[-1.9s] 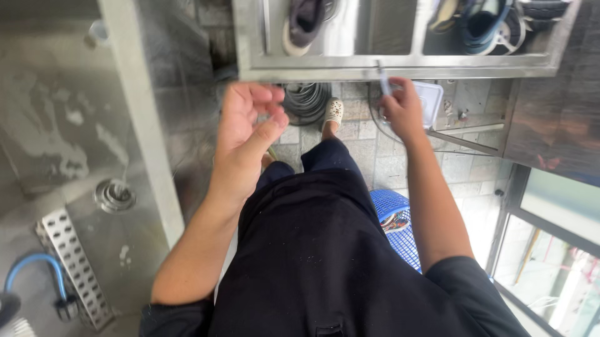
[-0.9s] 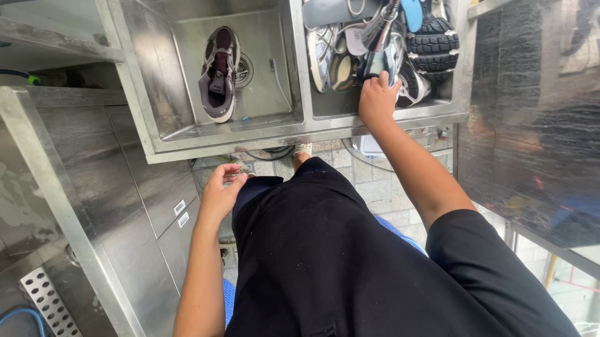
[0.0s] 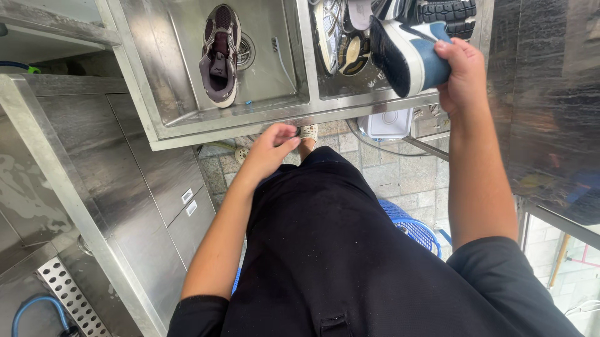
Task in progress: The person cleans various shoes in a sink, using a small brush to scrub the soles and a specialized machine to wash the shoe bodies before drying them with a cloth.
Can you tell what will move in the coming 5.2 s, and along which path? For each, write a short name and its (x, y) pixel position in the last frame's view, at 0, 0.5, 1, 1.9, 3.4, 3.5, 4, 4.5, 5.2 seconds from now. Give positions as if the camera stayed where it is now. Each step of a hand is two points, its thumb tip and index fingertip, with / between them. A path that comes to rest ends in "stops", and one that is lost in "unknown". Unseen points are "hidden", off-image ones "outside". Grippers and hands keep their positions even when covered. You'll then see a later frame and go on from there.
green, white and navy sneaker: (412, 54) (373, 81) (337, 56) (335, 27) (218, 73) (219, 81) (196, 98) (211, 95) (210, 70)
white shoelace: hidden hidden hidden hidden (294, 34) (290, 37) (263, 54) (259, 46) (273, 51)
left hand: (296, 140)/(293, 131) (367, 73)/(377, 84) (355, 76)/(325, 53) (339, 64)/(299, 6) (256, 95)/(234, 73) (246, 104)/(229, 83) (202, 115)/(207, 96) (205, 103)/(214, 88) (187, 114)/(183, 90)
right hand: (440, 47)/(436, 48) (406, 86)/(401, 97) (429, 34)/(424, 41) (356, 63)/(364, 27) (296, 101)/(305, 55) (282, 90)/(298, 44) (272, 121)/(250, 61) (262, 111)/(250, 45) (258, 108)/(263, 61)

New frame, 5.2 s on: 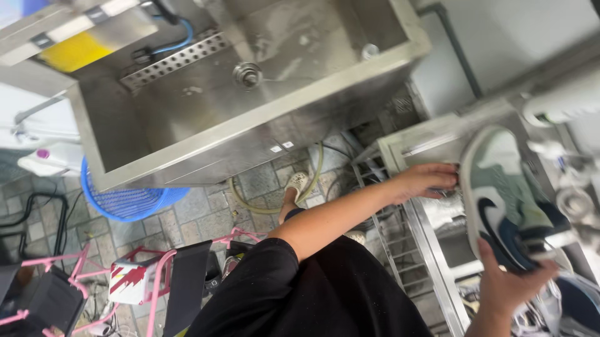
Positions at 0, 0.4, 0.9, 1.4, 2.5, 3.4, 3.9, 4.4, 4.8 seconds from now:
green, white and navy sneaker: (506, 201) (481, 186) (409, 173) (426, 165) outside outside outside outside outside
white shoelace: (553, 257) (458, 231) (380, 210) (392, 198) (391, 330) outside outside outside outside
left hand: (451, 178)/(457, 168) (401, 154)/(406, 155) (396, 167)/(392, 181) (404, 158)/(417, 170) outside/(430, 329) outside outside outside outside
right hand: (481, 240)/(534, 246) (452, 214)/(504, 230) (369, 228)/(398, 231) outside outside outside outside outside outside

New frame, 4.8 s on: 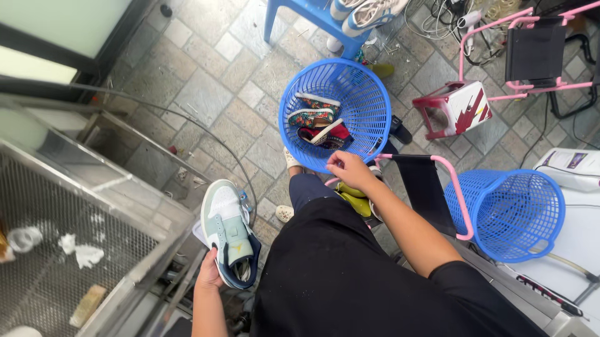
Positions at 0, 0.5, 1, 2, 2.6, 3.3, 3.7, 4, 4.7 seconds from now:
green, white and navy sneaker: (230, 234) (171, 107) outside outside outside (264, 36) (305, 158) (340, 207) outside
small rusty thread snips: hidden hidden hidden outside outside (352, 233) outside outside outside
white shoelace: (242, 271) (193, 158) (137, 45) hidden hidden (197, 15) (252, 107) (296, 142) (378, 251)
left hand: (213, 243)/(231, 234) (152, 115)/(178, 114) outside outside outside (260, 0)/(255, 33) (311, 136)/(296, 148) (353, 193)/(335, 196) outside
right hand: (328, 168)/(331, 165) (314, 37)/(317, 36) outside outside outside (347, 237)/(334, 228) outside outside outside

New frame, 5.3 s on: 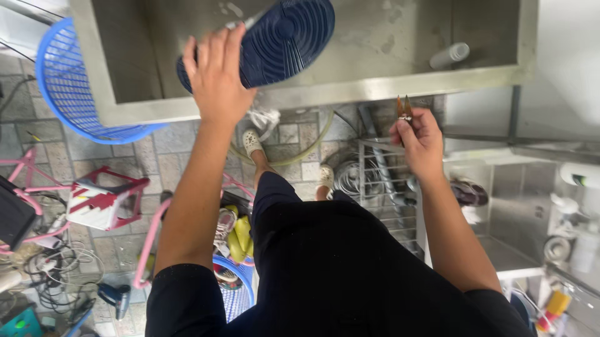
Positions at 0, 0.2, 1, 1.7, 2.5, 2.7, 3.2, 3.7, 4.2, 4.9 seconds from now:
green, white and navy sneaker: (262, 47) (234, 39) (326, 79) (352, 180) (357, 150) (359, 150) (387, 174) (425, 209) (429, 224) (324, 76)
small rusty thread snips: (404, 111) (334, 83) (360, 151) hidden hidden hidden hidden hidden hidden (353, 136)
white shoelace: (263, 122) hidden hidden (298, 123) (298, 123) (320, 133) (545, 227) (554, 299) (546, 336) hidden
left hand: (256, 76)/(239, 28) (233, 67)/(215, 21) (309, 134)/(306, 79) (323, 178)/(326, 173) (298, 138)/(291, 131) (305, 134)/(302, 133) (507, 246)/(514, 235) (541, 303)/(540, 296) (516, 336)/(532, 330) (308, 89)/(320, 87)
right hand: (400, 120)/(403, 112) (330, 91)/(331, 90) (332, 159)/(363, 129) (359, 202)/(363, 188) (357, 170)/(367, 160) (360, 171)/(370, 159) (382, 207)/(392, 192) (415, 238)/(430, 227) (413, 250)/(434, 239) (336, 134)/(348, 109)

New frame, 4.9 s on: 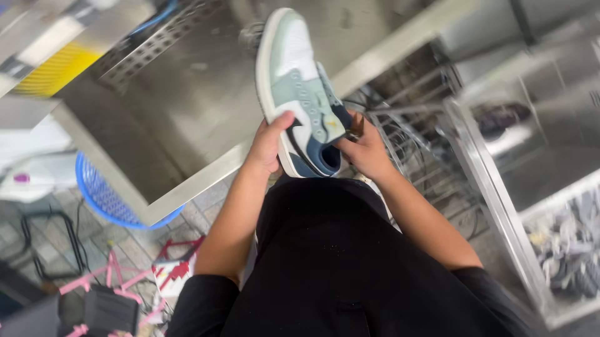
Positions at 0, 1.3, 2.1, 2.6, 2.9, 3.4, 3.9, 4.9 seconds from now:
green, white and navy sneaker: (300, 95) (133, 109) (132, 107) (134, 105) (145, 106) (140, 85) (137, 82) (172, 97)
small rusty thread snips: (352, 134) (156, 93) (155, 88) (165, 60) (195, 116) (199, 98) (202, 95) (191, 133)
left hand: (290, 115)/(302, 105) (152, 123)/(102, 94) (154, 125)/(99, 99) (169, 127)/(96, 105) (176, 127)/(101, 105) (141, 149)/(69, 121) (142, 148)/(71, 113) (168, 133)/(156, 105)
right hand: (335, 141)/(336, 112) (154, 99)/(159, 99) (156, 94)/(158, 90) (171, 67)/(173, 65) (163, 80)/(175, 76) (180, 31)/(177, 60) (184, 21)/(182, 53) (173, 104)/(185, 108)

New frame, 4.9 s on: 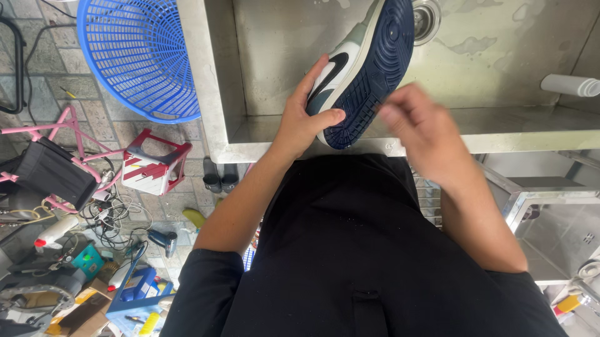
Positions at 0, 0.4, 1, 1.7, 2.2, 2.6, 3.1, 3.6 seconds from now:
green, white and navy sneaker: (364, 73) (358, 77) (340, 74) (345, 84) (337, 82) (337, 83) (342, 86) (346, 93)
small rusty thread snips: (373, 137) (355, 146) (356, 114) (331, 136) (327, 135) (322, 132) stops
left hand: (340, 115)/(325, 58) (336, 116)/(322, 70) (325, 111)/(308, 71) (309, 100)/(312, 81) (308, 102)/(308, 78) (302, 105)/(307, 78) (306, 106)/(313, 82) (301, 110)/(317, 86)
right hand: (391, 107)/(390, 111) (351, 151)/(352, 155) (351, 119)/(349, 122) (324, 143)/(326, 144) (320, 141)/(325, 144) (316, 137)/(318, 131) (319, 138)/(316, 133) (324, 138)/(320, 130)

